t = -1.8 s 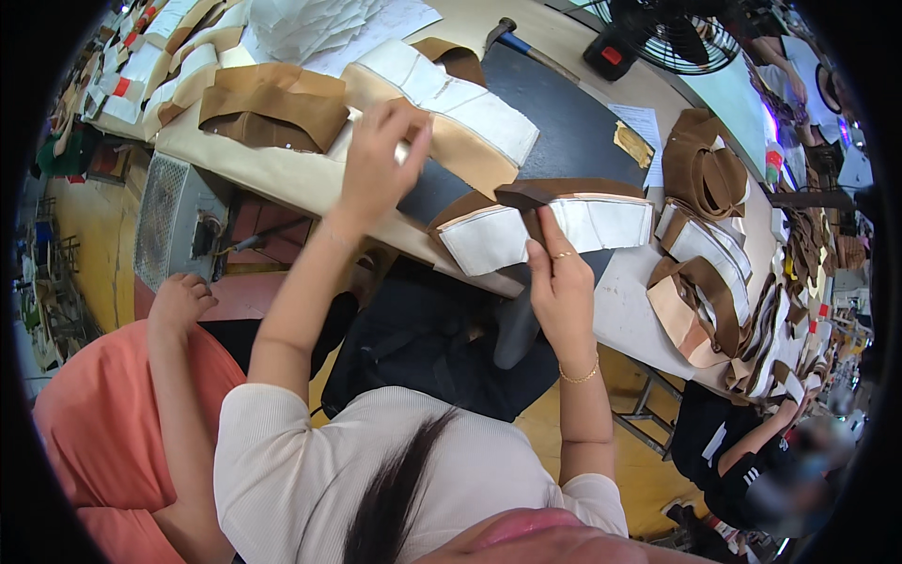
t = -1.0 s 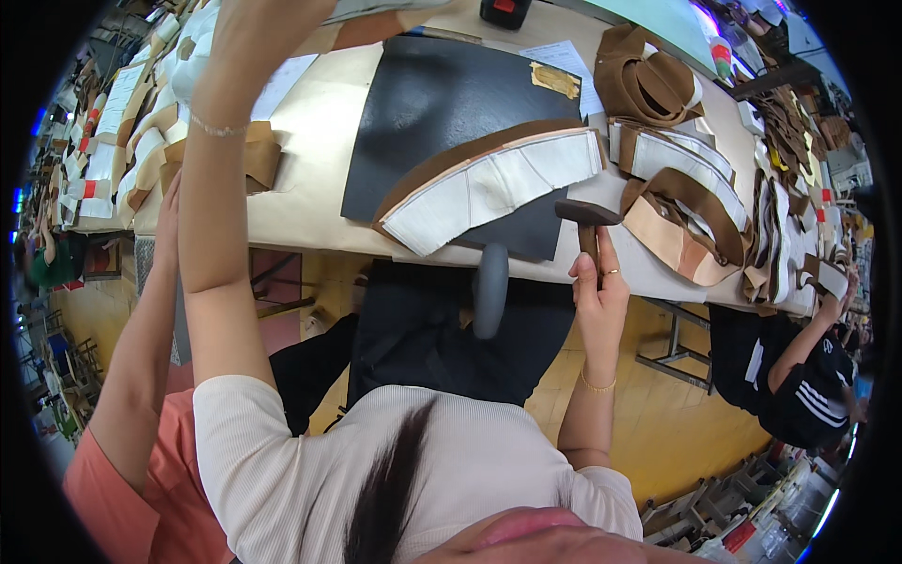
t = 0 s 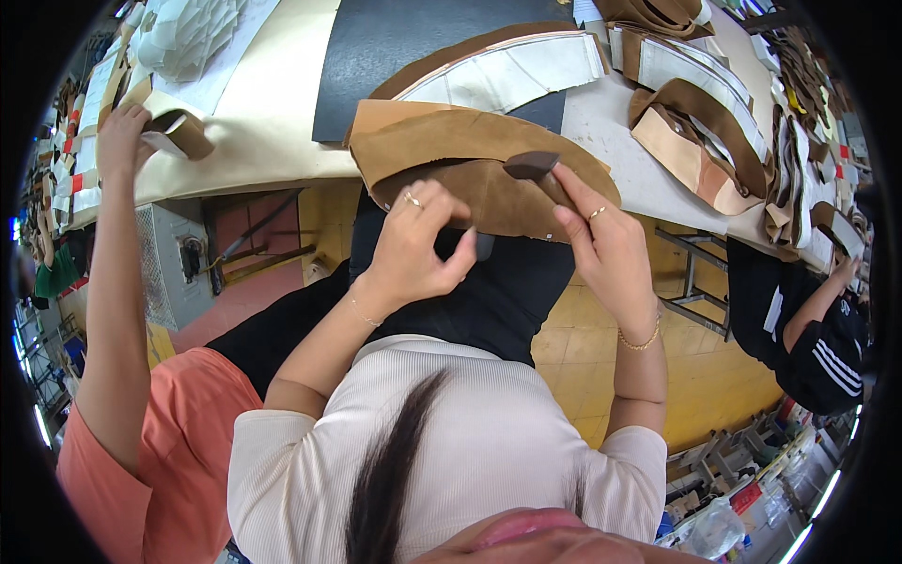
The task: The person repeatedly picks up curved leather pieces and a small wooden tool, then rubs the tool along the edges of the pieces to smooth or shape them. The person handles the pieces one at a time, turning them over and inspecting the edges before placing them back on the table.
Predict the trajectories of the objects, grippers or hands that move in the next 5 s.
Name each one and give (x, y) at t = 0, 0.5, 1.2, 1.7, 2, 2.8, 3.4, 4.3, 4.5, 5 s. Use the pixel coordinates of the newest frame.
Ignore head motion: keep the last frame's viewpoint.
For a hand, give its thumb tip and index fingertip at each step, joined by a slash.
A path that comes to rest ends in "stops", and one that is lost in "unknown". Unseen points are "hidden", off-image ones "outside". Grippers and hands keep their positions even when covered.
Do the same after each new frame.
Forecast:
wooden-handled hammer: (555, 192) (545, 156) (535, 186) (581, 189) (531, 200) (537, 233) (562, 235) (525, 296) (516, 289) (534, 207)
brown, tan and white leather upper: (482, 169) (463, 173) (481, 181) (478, 182) (485, 180) (488, 181) (492, 179) (487, 187) (487, 184) (483, 179)
left hand: (468, 238)/(458, 216) (504, 208)/(468, 170) (510, 223)/(466, 178) (511, 221)/(464, 176) (512, 230)/(460, 180) (520, 232)/(469, 179) (521, 228)/(469, 173) (519, 236)/(465, 180) stops
right hand: (559, 209)/(555, 163) (554, 174)/(537, 127) (543, 206)/(531, 165) (561, 213)/(563, 164) (540, 219)/(530, 173) (539, 250)/(530, 204) (549, 253)/(543, 207) (528, 285)/(502, 256) (530, 283)/(490, 253) (530, 236)/(488, 184)

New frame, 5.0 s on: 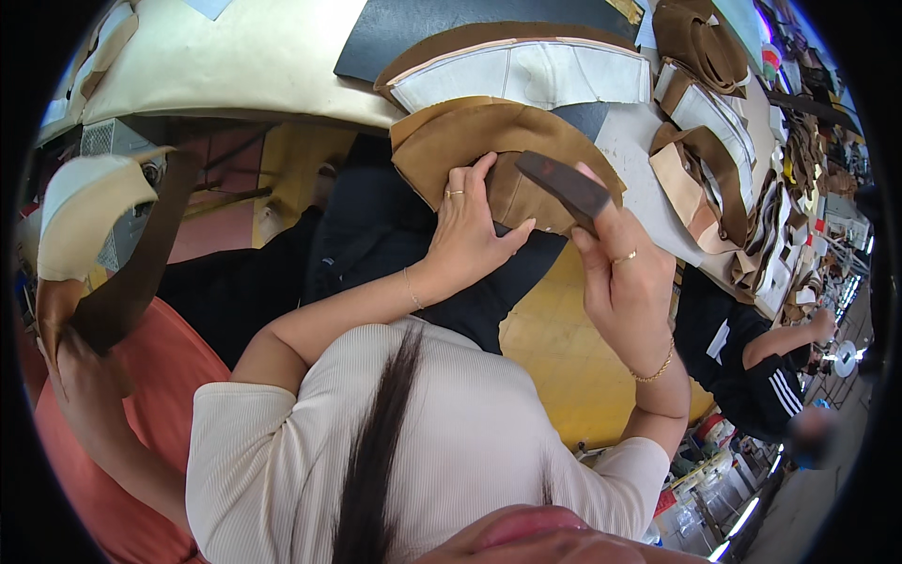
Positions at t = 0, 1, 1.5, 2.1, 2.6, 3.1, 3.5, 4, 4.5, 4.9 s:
wooden-handled hammer: (581, 211) (570, 172) (567, 202) (528, 261) (678, 261) (636, 164) (564, 62) outside outside outside
brown, tan and white leather upper: (505, 162) (492, 171) (500, 162) (501, 157) outside (165, 36) (169, 44) (158, 46) stops
left hand: (523, 228)/(488, 153) (519, 234)/(482, 159) (482, 242)/(469, 193) (420, 174)/(434, 188) outside (105, 114)/(105, 113) unknown
right hand: (561, 236)/(548, 178) (588, 191)/(569, 138) (572, 224)/(578, 165) (544, 270)/(528, 236) (664, 264)/(690, 236) (623, 179)/(634, 144) (550, 75)/(559, 34) outside outside outside

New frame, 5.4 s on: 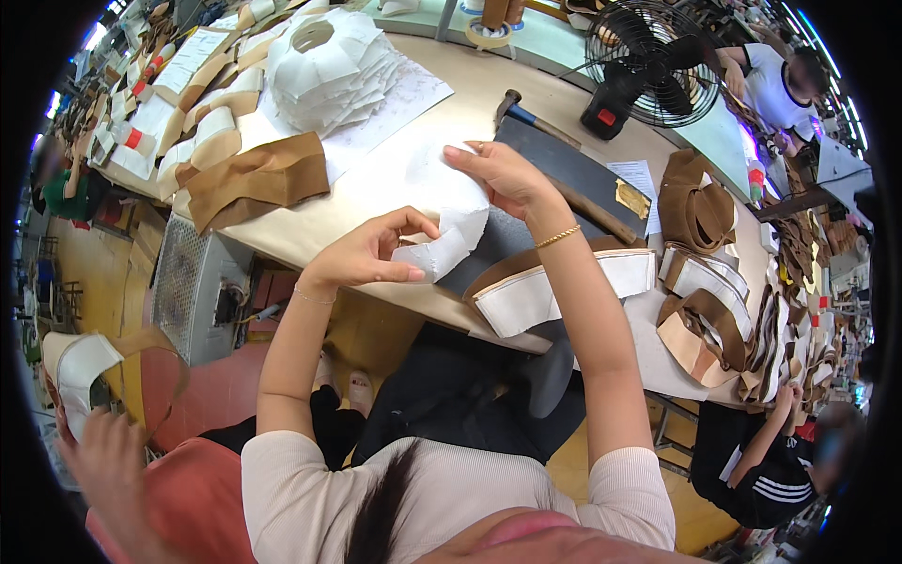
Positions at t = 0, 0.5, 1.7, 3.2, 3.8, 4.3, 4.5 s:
small white reinforcement piece: (444, 166) (448, 84) (450, 114) stops
small white reinforcement piece: (462, 214) (384, 216) (488, 107) (486, 225) (250, 228) (163, 311) (177, 305)
small white reinforcement piece: (427, 258) (367, 262) (346, 311) (188, 259) stops
left hand: (420, 273)/(429, 236) (351, 284)/(355, 238) (317, 321)/(306, 262) (238, 213)/(223, 210) (241, 244)/(242, 239) (155, 307)/(148, 320) (164, 307)/(159, 313)
right hand: (443, 143)/(437, 155) (451, 89)/(462, 92) (484, 110)/(474, 116) (479, 248)/(493, 254) (437, 282)/(438, 266) (452, 305)/(431, 314) (461, 314)/(441, 325)

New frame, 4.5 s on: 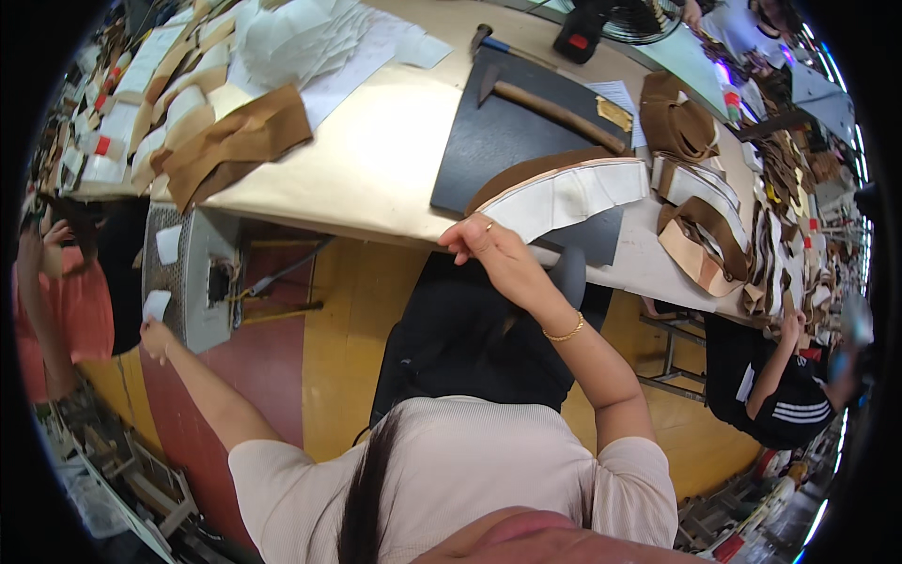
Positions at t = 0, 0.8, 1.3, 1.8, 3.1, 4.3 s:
wooden-handled hammer: (536, 103) (536, 103) (536, 103) (536, 103) (536, 103) (671, 162)
brown and white curved leather upper: (557, 192) (557, 192) (557, 192) (550, 169) (502, 98) (502, 98)
brown, peach and white leather upper: (702, 247) (702, 247) (702, 247) (686, 241) (585, 219) (556, 182)
left hand: (144, 317)/(141, 326) (142, 305)/(126, 309) (427, 177)/(406, 148) (463, 152)/(449, 139) (550, 160)/(531, 155) (549, 204)/(558, 181)
right hand: (463, 224)/(441, 245) (474, 237)/(453, 253) (591, 244)/(584, 239) (673, 280)/(681, 260) (607, 279)/(616, 269) (651, 173)/(652, 159)

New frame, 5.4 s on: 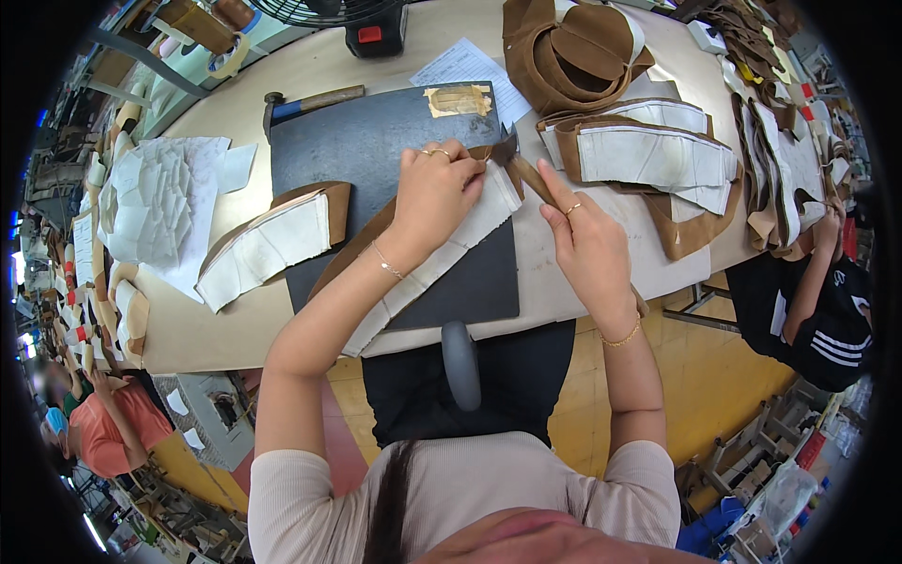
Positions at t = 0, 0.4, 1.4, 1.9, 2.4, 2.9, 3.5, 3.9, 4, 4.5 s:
wooden-handled hammer: (530, 175) (520, 158) (498, 176) (494, 174) (473, 198) (471, 184) (482, 191) (470, 200) (471, 202) (458, 211)
brown, peach and white leather upper: (423, 247) (425, 247) (420, 252) (420, 252) (419, 250) (420, 249) (439, 236) (437, 235) (439, 237) (440, 242)
left hand: (478, 177)/(478, 168) (479, 177)/(477, 175) (457, 191)/(458, 182) (447, 203)/(448, 191) (435, 209)/(439, 198) (439, 199)/(438, 195) (449, 202)/(444, 186) (439, 211)/(436, 195) (435, 212)/(434, 202) (427, 224)/(425, 216)
right hand: (546, 207)/(539, 163) (538, 198)/(531, 150) (524, 209)/(509, 164) (513, 217)/(500, 167) (503, 229)/(485, 183) (504, 216)/(488, 171) (507, 221)/(494, 176) (499, 229)/(483, 184) (499, 233)/(481, 189) (488, 240)/(470, 197)

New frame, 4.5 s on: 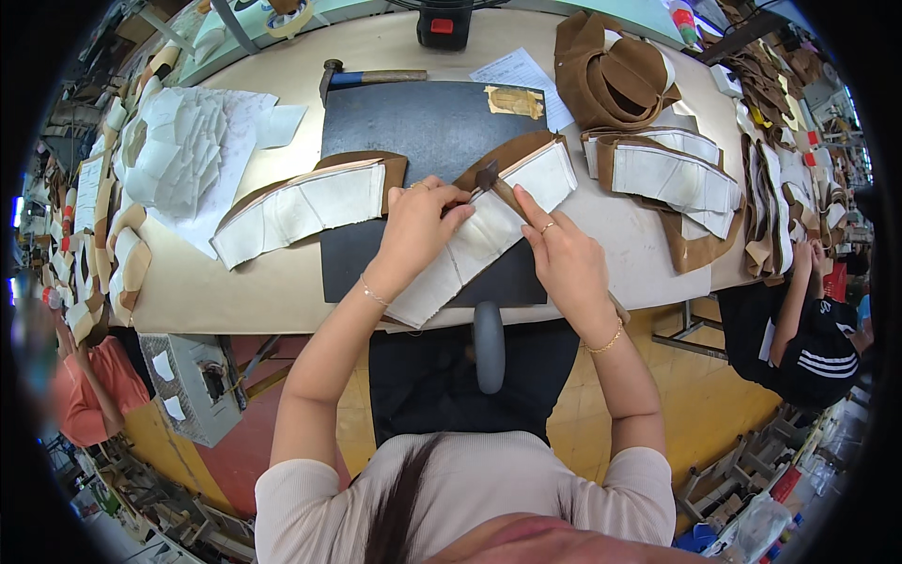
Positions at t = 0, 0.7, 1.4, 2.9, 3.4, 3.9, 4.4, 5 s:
wooden-handled hammer: (509, 196) (495, 212) (503, 196) (466, 240) (480, 212) (472, 220) (466, 230) (456, 245)
left hand: (467, 209)/(464, 202) (458, 230)/(456, 215) (451, 233)/(450, 218) (425, 260)/(429, 250) (438, 235)/(439, 226) (432, 247)/(436, 232) (429, 254)/(431, 236) (420, 269)/(419, 250)
right hand: (526, 229)/(516, 187) (517, 243)/(503, 198) (511, 241)/(497, 194) (488, 275)/(464, 235) (504, 242)/(488, 202) (496, 253)/(479, 212) (489, 265)/(467, 226) (492, 272)/(462, 236)

